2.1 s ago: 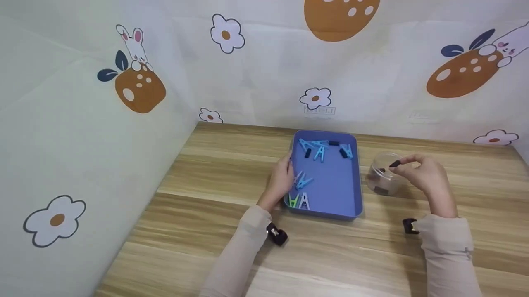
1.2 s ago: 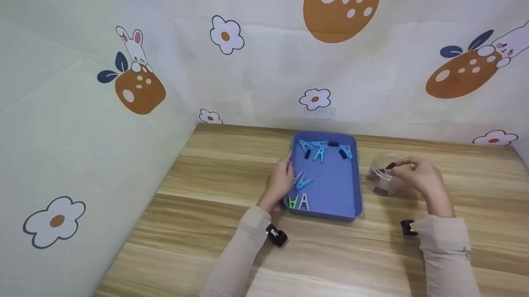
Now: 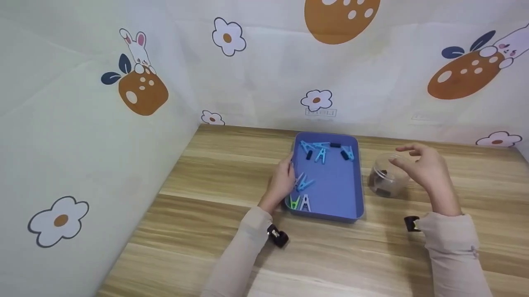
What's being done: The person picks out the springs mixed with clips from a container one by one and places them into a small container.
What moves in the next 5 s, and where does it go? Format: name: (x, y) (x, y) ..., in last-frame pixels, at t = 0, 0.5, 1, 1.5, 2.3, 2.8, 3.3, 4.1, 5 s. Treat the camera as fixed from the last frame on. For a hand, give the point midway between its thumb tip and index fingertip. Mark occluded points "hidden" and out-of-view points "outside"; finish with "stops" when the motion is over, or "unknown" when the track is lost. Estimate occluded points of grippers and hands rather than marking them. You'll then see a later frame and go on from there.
right hand: (392, 156) (381, 148) (367, 147) (353, 148) (333, 147) (321, 148) (316, 150) (308, 155) (310, 157)

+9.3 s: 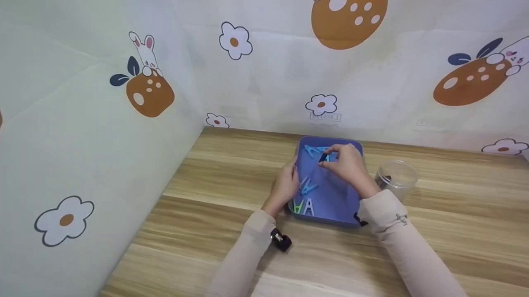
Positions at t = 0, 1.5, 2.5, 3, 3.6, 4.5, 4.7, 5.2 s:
small black spring: (322, 158) (337, 163) (348, 168) (352, 169) (359, 169) (378, 163) (381, 163) (391, 164)
right hand: (320, 162) (334, 168) (345, 172) (349, 173) (355, 174) (375, 167) (378, 167) (387, 167)

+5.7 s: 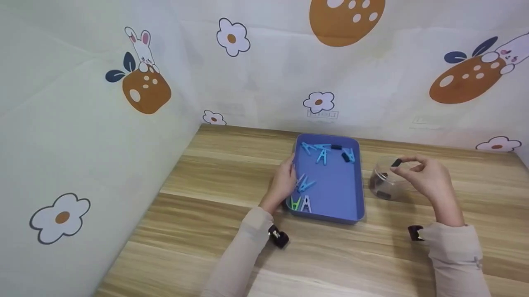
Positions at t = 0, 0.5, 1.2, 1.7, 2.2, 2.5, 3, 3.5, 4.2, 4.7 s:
right hand: (393, 166) (396, 170) (397, 173) (397, 171) (398, 167) (397, 161) (391, 155) (381, 150) (361, 146) (353, 147)

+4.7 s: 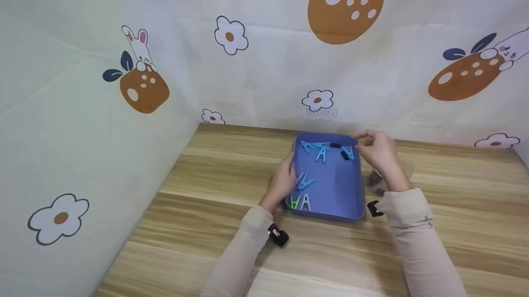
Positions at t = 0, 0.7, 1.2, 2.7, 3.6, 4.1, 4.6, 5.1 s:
small black spring: (345, 154) (345, 154) (345, 154) (343, 154) (340, 152) (340, 150) (340, 148) (339, 145)
right hand: (352, 145) (347, 152) (345, 154) (342, 156) (335, 156) (335, 154) (335, 151) (334, 148)

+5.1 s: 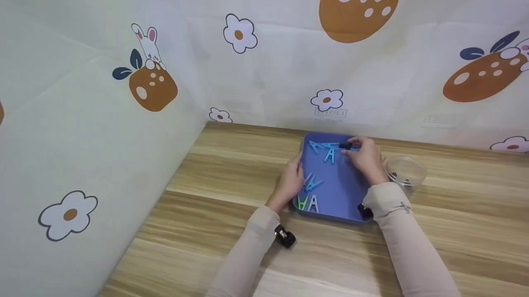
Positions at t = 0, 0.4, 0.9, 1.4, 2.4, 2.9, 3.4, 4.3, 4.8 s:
small black spring: (348, 146) (348, 145) (347, 144) (349, 142) (355, 143) (360, 145) (365, 149) (375, 154) (386, 153)
right hand: (343, 149) (342, 148) (343, 147) (345, 146) (350, 147) (354, 148) (358, 151) (370, 156) (379, 155)

